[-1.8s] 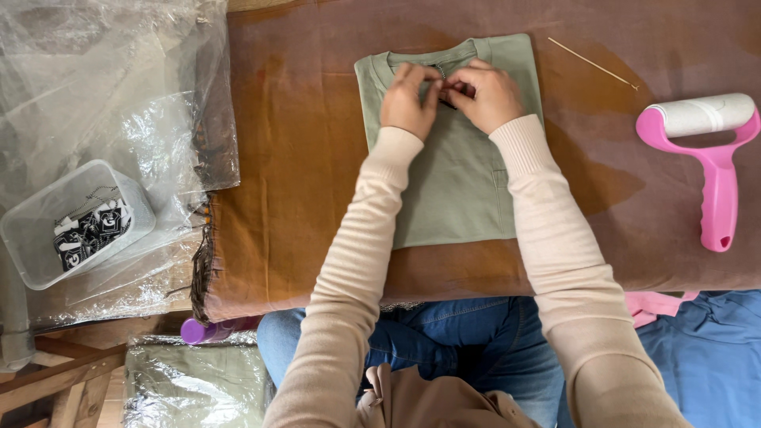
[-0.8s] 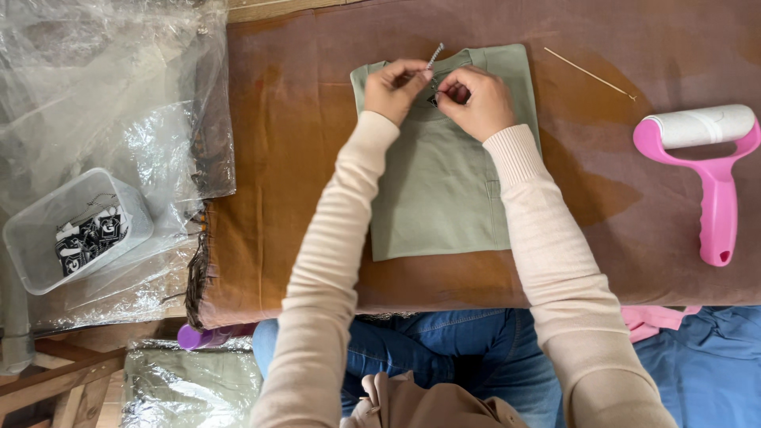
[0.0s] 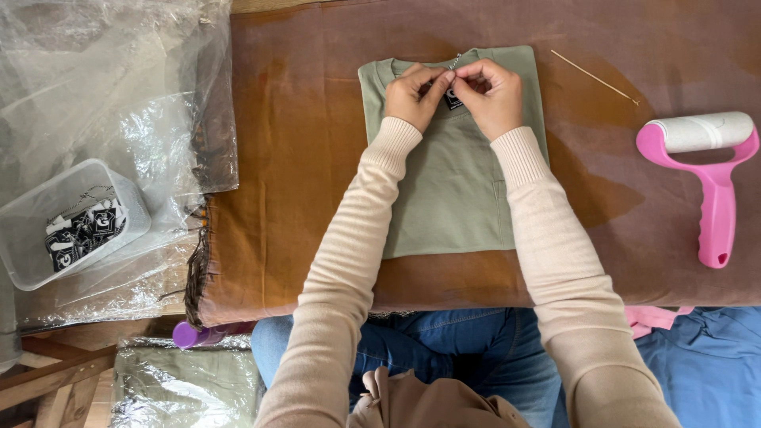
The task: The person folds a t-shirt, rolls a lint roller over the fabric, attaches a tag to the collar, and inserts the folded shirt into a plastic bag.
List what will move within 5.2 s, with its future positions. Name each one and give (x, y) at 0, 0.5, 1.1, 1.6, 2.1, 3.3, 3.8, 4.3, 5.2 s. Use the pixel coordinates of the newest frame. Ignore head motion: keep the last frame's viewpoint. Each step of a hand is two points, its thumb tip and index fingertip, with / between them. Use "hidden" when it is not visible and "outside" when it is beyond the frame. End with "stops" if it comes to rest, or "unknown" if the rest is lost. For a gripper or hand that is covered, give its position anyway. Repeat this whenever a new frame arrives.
left hand: (452, 77)/(452, 72) (446, 71)/(448, 82) (446, 68)/(448, 78) (450, 78)/(451, 81) (447, 69)/(447, 71) (438, 66)/(433, 67) (445, 69)/(437, 65) (447, 85)/(433, 71) (446, 81)/(445, 85)
right hand: (453, 77)/(455, 78) (447, 78)/(449, 69) (460, 70)/(449, 68) (446, 85)/(452, 73) (455, 70)/(455, 72) (454, 70)/(459, 70) (452, 72)/(456, 71) (444, 90)/(441, 80) (451, 81)/(460, 75)

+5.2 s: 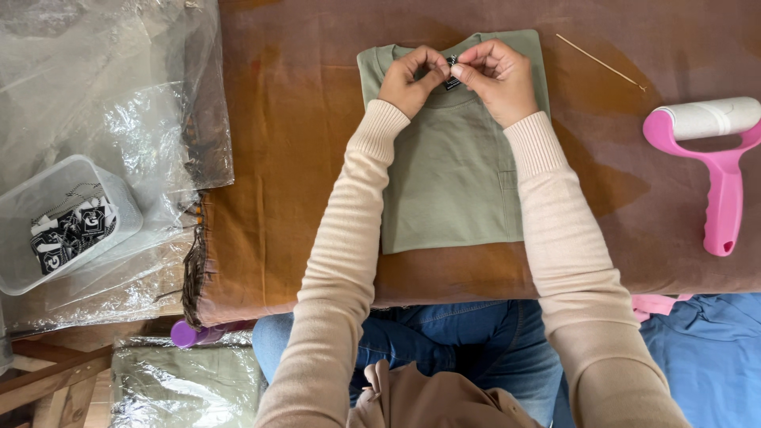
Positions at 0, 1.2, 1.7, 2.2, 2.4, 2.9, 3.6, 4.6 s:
left hand: (446, 67)/(446, 72) (450, 72)/(447, 75) (447, 74)/(445, 72) (456, 74)/(449, 72) (452, 74)/(448, 74) (446, 68)/(441, 73) (434, 68)/(429, 70) (429, 94)/(424, 91)
right hand: (452, 68)/(462, 61) (462, 71)/(460, 70) (462, 71)/(457, 70) (459, 72)/(456, 65) (458, 71)/(455, 65) (456, 68)/(458, 68) (454, 73)/(461, 74) (441, 78)/(455, 76)

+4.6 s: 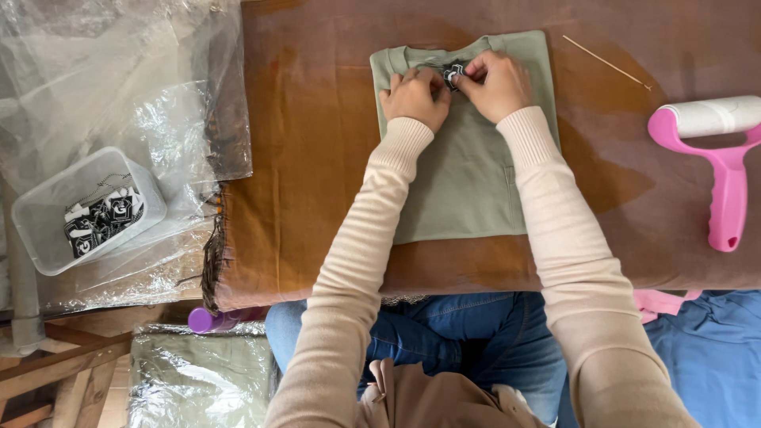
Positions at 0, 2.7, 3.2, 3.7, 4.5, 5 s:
black hang tag with string: (453, 75) hidden (456, 106) stops
clear plastic bag: hidden hidden outside (407, 190) (328, 232) (325, 166)
right hand: (455, 77)/(469, 76) (296, 172)/(361, 90) (392, 201)/(391, 171) (419, 266)/(422, 237) (402, 328)/(401, 285) (555, 219)/(560, 196)

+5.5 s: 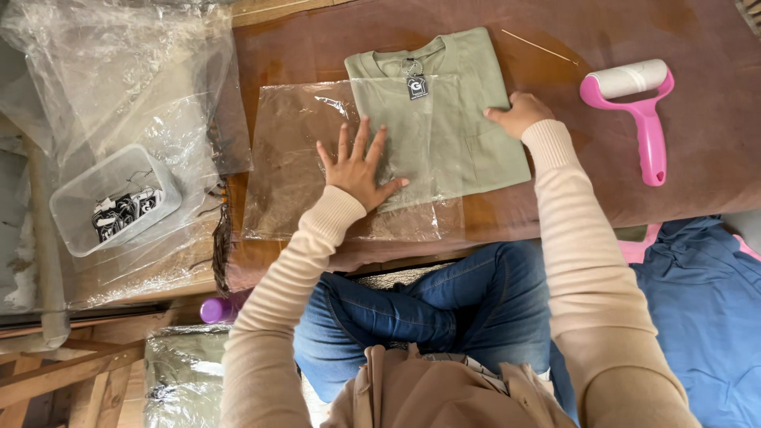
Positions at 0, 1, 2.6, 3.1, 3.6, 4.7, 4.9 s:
folded olive green t-shirt: (438, 121) (490, 145) (541, 89) (494, 166) (493, 161) (519, 157) (568, 164)
black hang tag with string: (417, 87) (478, 95) (503, 136) hidden hidden (508, 255) (565, 262)
clear plastic bag: (354, 158) (317, 130) (317, 130) (317, 130) (317, 130) (327, 133) (328, 128)
left hand: (407, 184)/(385, 128) (437, 100)/(435, 84) (436, 118)/(435, 114) (429, 198)/(408, 167) (437, 173)/(405, 165) (436, 151)/(423, 138) (409, 159)/(391, 134)
right hand: (483, 110)/(510, 101) (546, 108)/(575, 84) (655, 84)/(646, 90) (587, 170)/(585, 150) (537, 158)/(565, 164) (536, 164)/(525, 148) (606, 178)/(580, 156)

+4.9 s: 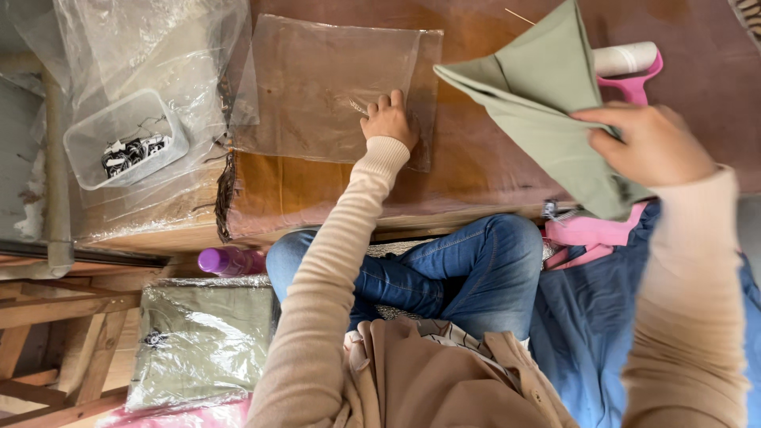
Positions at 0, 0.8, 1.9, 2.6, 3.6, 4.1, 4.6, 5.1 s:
folded olive green t-shirt: (559, 113) (519, 214) (505, 175) (424, 129) (404, 133) (393, 134) (389, 130) (392, 121)
black hang tag with string: (551, 210) (588, 297) (503, 257) hidden hidden (471, 200) (464, 197) (453, 181)
clear plastic bag: (337, 93) (391, 125) (390, 133) (398, 133) (400, 134) (398, 137) (398, 135) (398, 126)
left hand: (412, 126)/(397, 100) (410, 170)/(417, 167) (453, 161)/(471, 153) (458, 176)/(475, 164) (451, 196)/(462, 187) (407, 169)/(398, 139) (434, 209)/(430, 178) (418, 174)/(411, 167)
right hand: (594, 135)/(572, 116) (588, 222)/(556, 217) (525, 204)/(504, 191) (458, 159)/(451, 153) (407, 180)/(398, 140) (430, 168)/(423, 139) (463, 200)/(464, 189) (466, 184)/(466, 181)

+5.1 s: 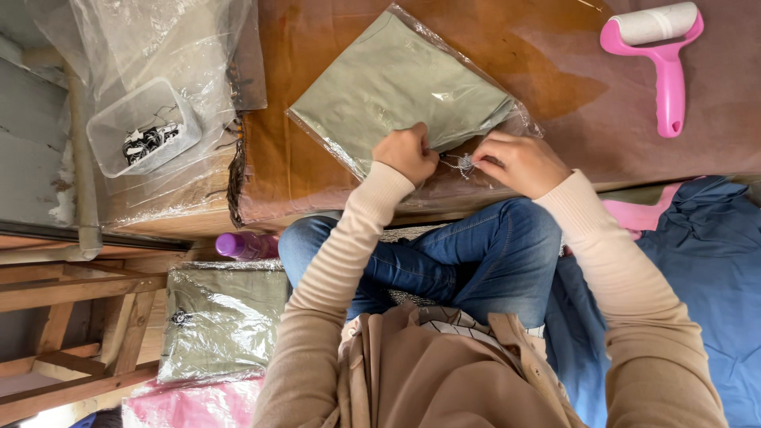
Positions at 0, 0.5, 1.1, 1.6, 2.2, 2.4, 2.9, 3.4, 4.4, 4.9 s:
folded olive green t-shirt: (402, 101) (401, 99) (395, 107) (414, 85) (422, 90) stops
clear plastic bag: (409, 107) (407, 103) (399, 114) (416, 95) (424, 97) (425, 101) (424, 98) stops
left hand: (429, 156)/(422, 149) (443, 169)/(431, 156) (367, 159)/(343, 128) (379, 102)/(370, 58) (395, 230)/(395, 189) (380, 210)/(386, 199) (380, 202)/(386, 193) (379, 194)/(377, 191) (362, 178)/(361, 179) (359, 170)/(356, 178)
right hand: (479, 166)/(479, 163) (484, 147)/(481, 140) (472, 99)/(471, 74) (459, 111)/(464, 74) (517, 199)/(513, 150) (524, 185)/(515, 163) (531, 179)/(525, 141) (531, 172)/(527, 150) (528, 140)/(525, 132) (527, 137)/(516, 128)

